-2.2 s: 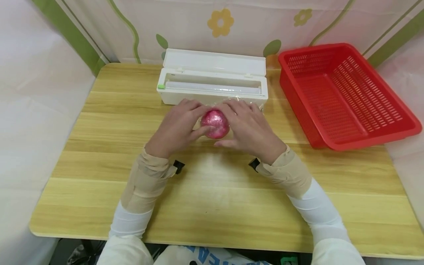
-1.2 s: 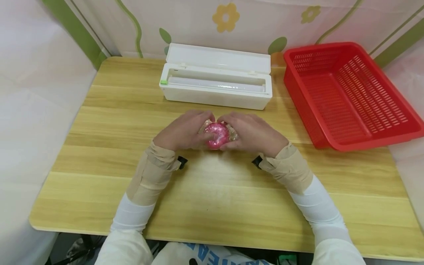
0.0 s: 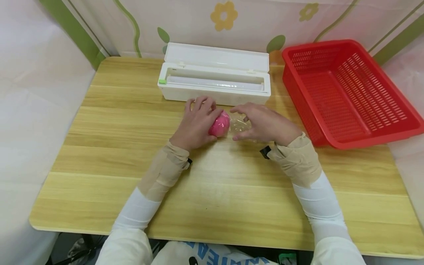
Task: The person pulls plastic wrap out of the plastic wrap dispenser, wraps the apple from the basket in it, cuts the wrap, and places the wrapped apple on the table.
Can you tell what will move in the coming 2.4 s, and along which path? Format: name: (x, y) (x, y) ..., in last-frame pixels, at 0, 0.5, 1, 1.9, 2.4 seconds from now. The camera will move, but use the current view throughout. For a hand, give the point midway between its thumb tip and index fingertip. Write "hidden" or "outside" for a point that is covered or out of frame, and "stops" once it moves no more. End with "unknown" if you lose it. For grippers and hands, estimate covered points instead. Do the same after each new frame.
pink apple: (219, 124) (219, 124) (221, 119) (208, 110) (211, 109)
clear plastic wrap sheet: (233, 124) (233, 124) (234, 119) (227, 104) (230, 102)
left hand: (221, 126) (219, 125) (222, 122) (211, 111) (211, 110)
right hand: (233, 125) (232, 127) (237, 116) (252, 80) (254, 85)

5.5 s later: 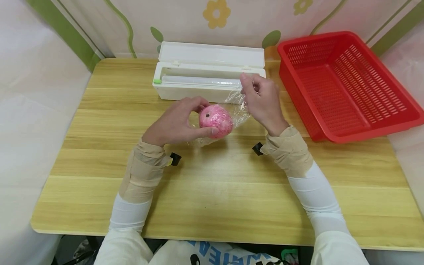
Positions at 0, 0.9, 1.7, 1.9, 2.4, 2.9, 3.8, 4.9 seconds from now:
pink apple: (216, 121) (220, 121) (220, 117) (216, 113) (199, 83) (219, 93) (226, 103) (236, 111)
clear plastic wrap sheet: (227, 113) (222, 123) (216, 124) (214, 123) (212, 89) (225, 93) (228, 98) (236, 104)
left hand: (214, 121) (217, 118) (217, 115) (215, 111) (196, 84) (218, 96) (224, 102) (233, 109)
right hand: (244, 83) (236, 91) (223, 104) (219, 105) (235, 80) (236, 80) (244, 82) (252, 73)

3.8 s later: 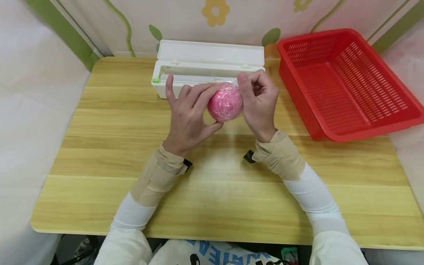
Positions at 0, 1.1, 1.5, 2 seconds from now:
pink apple: (225, 102) (235, 110) (216, 95) (216, 95)
clear plastic wrap sheet: (227, 97) (235, 103) (218, 91) (216, 93)
left hand: (223, 101) (232, 108) (215, 93) (215, 90)
right hand: (243, 81) (251, 71) (234, 73) (221, 84)

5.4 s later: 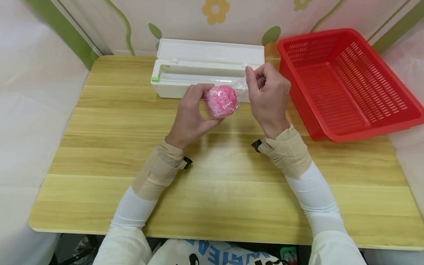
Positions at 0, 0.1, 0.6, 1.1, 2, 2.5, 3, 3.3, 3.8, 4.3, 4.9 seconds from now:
pink apple: (221, 102) (222, 102) (222, 104) (220, 107) (206, 90) (208, 94) (201, 97) (202, 96) (212, 101) (217, 100) (219, 96)
clear plastic wrap sheet: (228, 97) (228, 98) (223, 103) (220, 106) (207, 88) (209, 92) (201, 97) (202, 96) (212, 101) (217, 100) (218, 95)
left hand: (219, 102) (219, 103) (222, 106) (220, 107) (206, 93) (209, 98) (207, 97) (206, 97) (217, 102) (219, 97) (222, 99)
right hand: (252, 72) (250, 73) (236, 84) (227, 92) (217, 89) (195, 105) (194, 106) (203, 95) (214, 88) (220, 82) (221, 78)

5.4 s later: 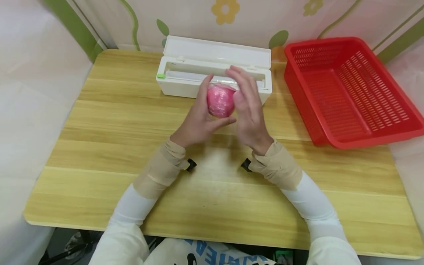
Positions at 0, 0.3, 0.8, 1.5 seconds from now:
pink apple: (221, 100) (221, 100) (217, 99) (216, 114)
clear plastic wrap sheet: (221, 98) (221, 100) (217, 99) (216, 114)
left hand: (225, 97) (228, 97) (222, 100) (218, 113)
right hand: (229, 80) (229, 81) (221, 91) (215, 113)

